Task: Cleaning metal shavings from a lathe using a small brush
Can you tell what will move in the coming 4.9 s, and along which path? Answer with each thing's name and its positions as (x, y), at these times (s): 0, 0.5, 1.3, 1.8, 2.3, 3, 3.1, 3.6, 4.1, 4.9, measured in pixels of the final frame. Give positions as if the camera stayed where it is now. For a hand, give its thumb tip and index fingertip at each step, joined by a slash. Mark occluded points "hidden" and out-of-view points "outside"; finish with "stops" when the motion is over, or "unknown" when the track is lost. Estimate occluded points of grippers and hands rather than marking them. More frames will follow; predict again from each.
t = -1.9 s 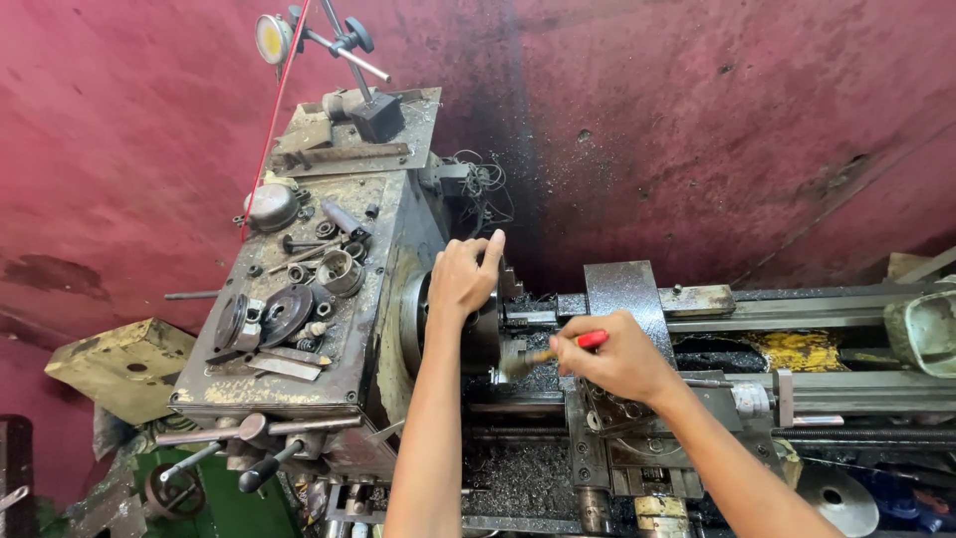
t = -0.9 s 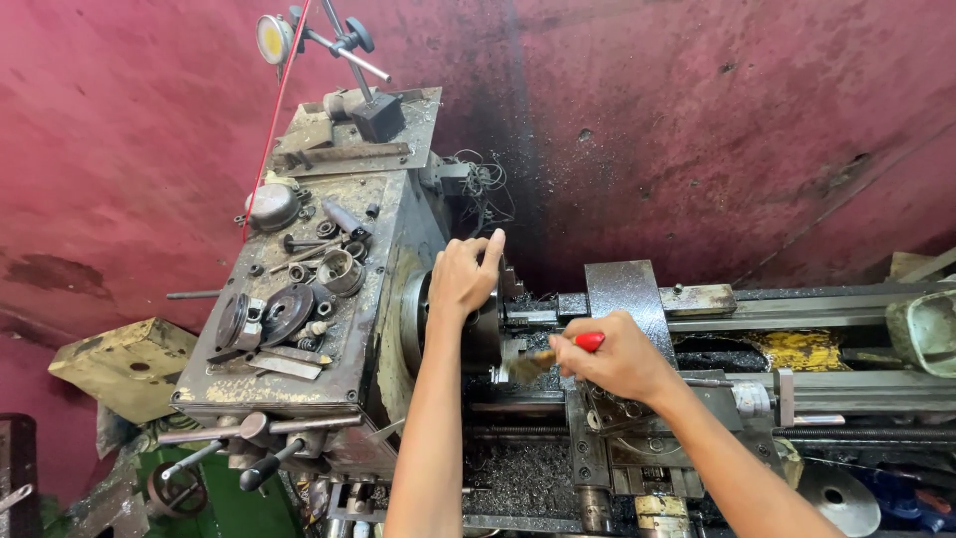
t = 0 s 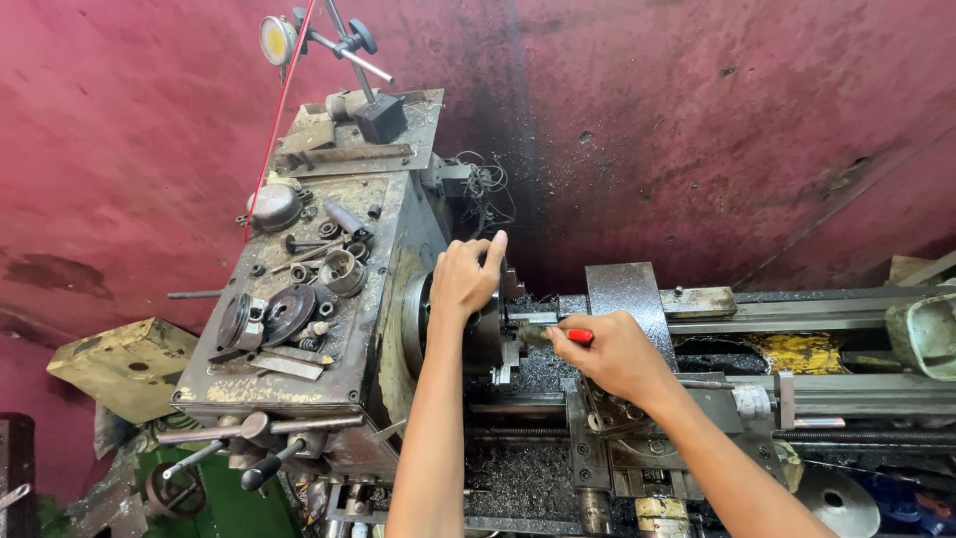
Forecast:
small red-handled brush: (553, 335) (566, 325) (559, 316) (568, 308) (558, 321) (543, 354) (544, 340) (543, 345) (544, 349) (546, 331)
left hand: (505, 237)/(498, 266) (505, 238)/(498, 266) (501, 250)/(500, 266) (503, 323)/(497, 287) (516, 414)/(502, 386) (477, 273)/(485, 256) (481, 245)/(488, 236) (493, 246)/(499, 245) (495, 248)/(500, 263) (497, 249)/(497, 267)
right hand: (550, 335)/(554, 344) (568, 314)/(585, 345) (557, 319)/(557, 321) (564, 309)/(569, 316) (553, 322)/(559, 332) (545, 364)/(545, 366) (543, 349)/(540, 346) (538, 353)/(541, 358) (543, 354)/(540, 352) (548, 338)/(547, 327)

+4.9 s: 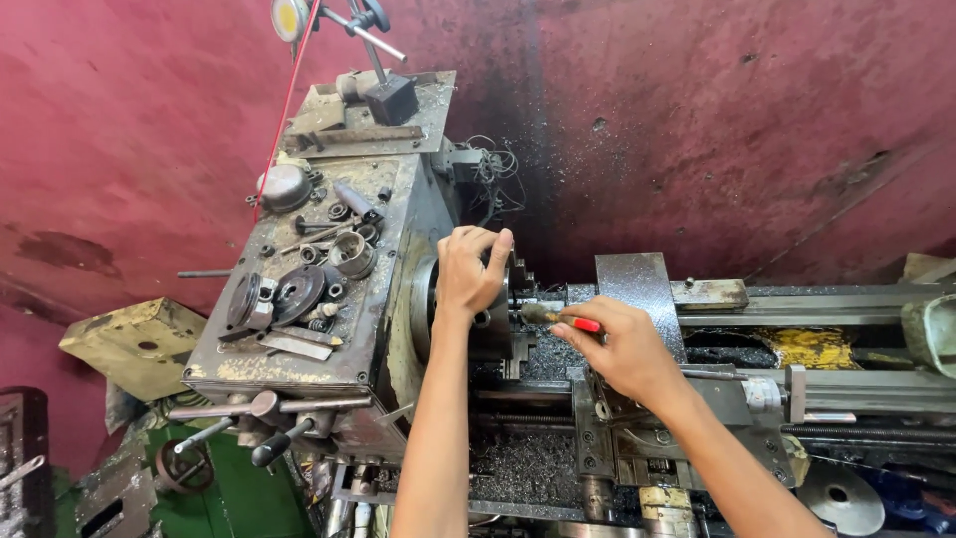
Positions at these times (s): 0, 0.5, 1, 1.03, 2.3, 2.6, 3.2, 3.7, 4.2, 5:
small red-handled brush: (559, 318) (549, 380) (548, 377) (550, 379) (550, 380) (551, 337) (555, 344) (548, 378) (547, 373) (549, 382)
right hand: (560, 325)/(559, 314) (556, 383)/(545, 384) (560, 380)/(543, 381) (561, 376)/(544, 376) (563, 381)/(541, 383) (563, 351)/(547, 346) (568, 352)/(547, 344) (556, 379)/(538, 379) stops

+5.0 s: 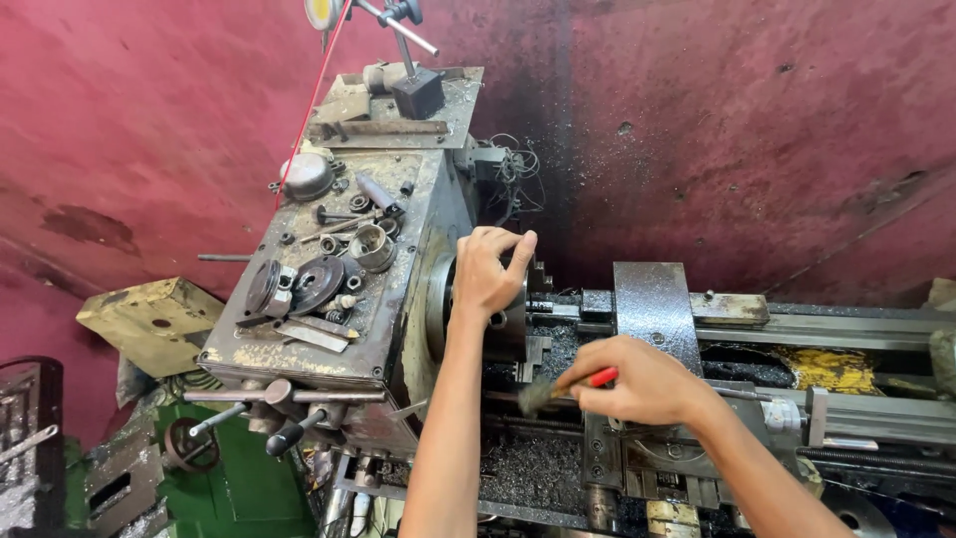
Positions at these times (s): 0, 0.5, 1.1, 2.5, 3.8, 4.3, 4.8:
small red-handled brush: (566, 389) (563, 370) (568, 352) (571, 345) (571, 338) (573, 365) (574, 343)
right hand: (574, 391)/(557, 387) (573, 386)/(558, 379) (577, 373)/(564, 363) (577, 359)/(566, 346) (581, 354)/(566, 345) (592, 375)/(570, 374) (579, 364)/(570, 341)

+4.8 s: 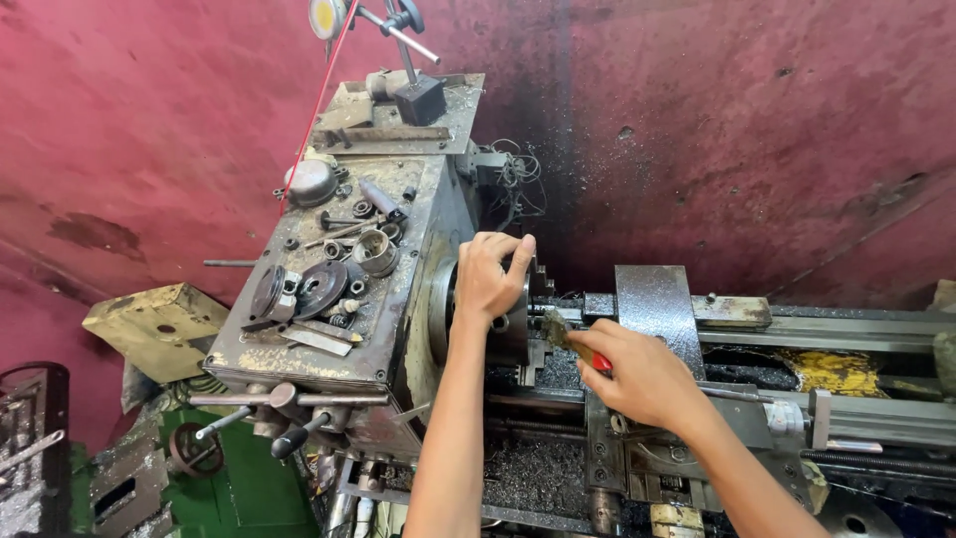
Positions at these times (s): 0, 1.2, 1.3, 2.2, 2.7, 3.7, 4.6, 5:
small red-handled brush: (577, 345) (578, 350) (576, 341) (581, 341) (579, 349) (586, 338) (596, 331) (578, 342)
left hand: (533, 241)/(530, 261) (535, 242)/(532, 254) (535, 241)/(532, 256) (536, 242)/(531, 258) (535, 241)/(532, 258) (538, 251)/(535, 258) (553, 398)/(531, 353) (548, 424)/(531, 383)
right hand: (581, 367)/(572, 344) (580, 361)/(574, 348) (580, 353)/(574, 340) (582, 348)/(577, 342) (580, 356)/(575, 348) (586, 344)/(585, 338) (593, 336)/(592, 326) (577, 354)/(573, 335)

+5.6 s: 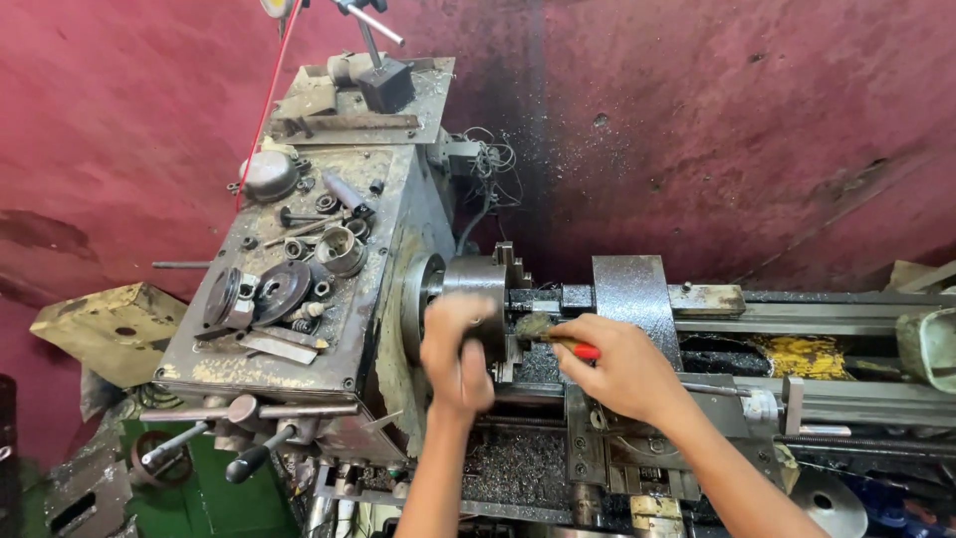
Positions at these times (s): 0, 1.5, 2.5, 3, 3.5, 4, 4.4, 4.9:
small red-handled brush: (557, 338) (555, 342) (548, 347) (554, 354) (549, 390) (546, 370) (550, 335) (558, 338)
left hand: (472, 347)/(496, 309) (472, 217)/(507, 221) (484, 219)/(510, 235) (485, 220)/(508, 238) (487, 219)/(508, 239) (487, 219)/(508, 240) (489, 221)/(507, 240) (495, 222)/(505, 236)
right hand: (557, 352)/(549, 340) (558, 351)/(550, 340) (555, 362)/(545, 345) (562, 365)/(550, 355) (560, 390)/(548, 386) (555, 384)/(543, 377) (557, 348)/(549, 335) (558, 352)/(555, 337)

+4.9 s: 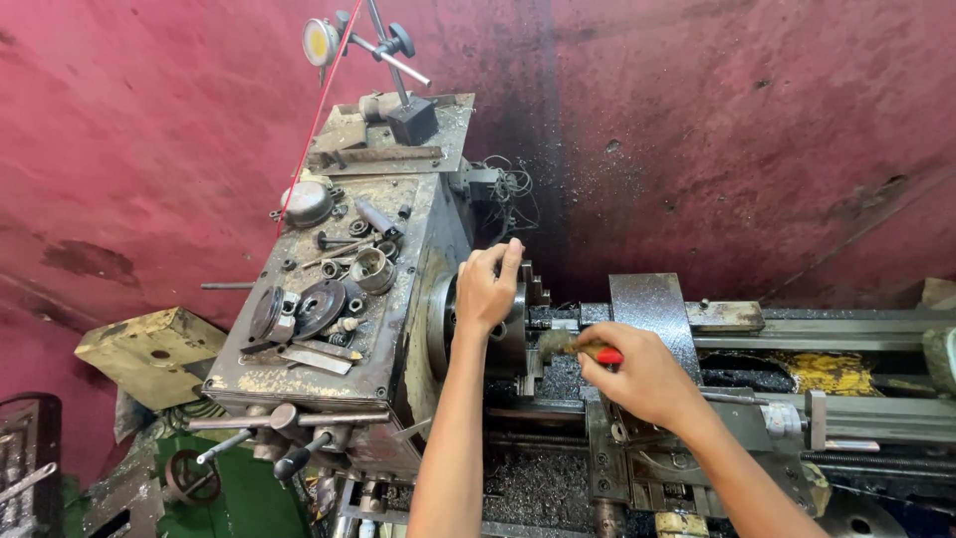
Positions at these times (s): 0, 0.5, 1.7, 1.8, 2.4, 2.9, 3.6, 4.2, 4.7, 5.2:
small red-handled brush: (578, 350) (571, 361) (574, 352) (569, 351) (567, 348) (583, 351) (578, 349) (569, 370) (572, 379) (570, 388)
right hand: (578, 362)/(576, 349) (581, 375)/(571, 356) (577, 371)/(569, 352) (578, 370)/(564, 348) (573, 365)/(560, 348) (580, 364)/(577, 354) (578, 359)/(578, 358) (573, 384)/(567, 371) (574, 387)/(569, 380) (575, 396)/(567, 390)

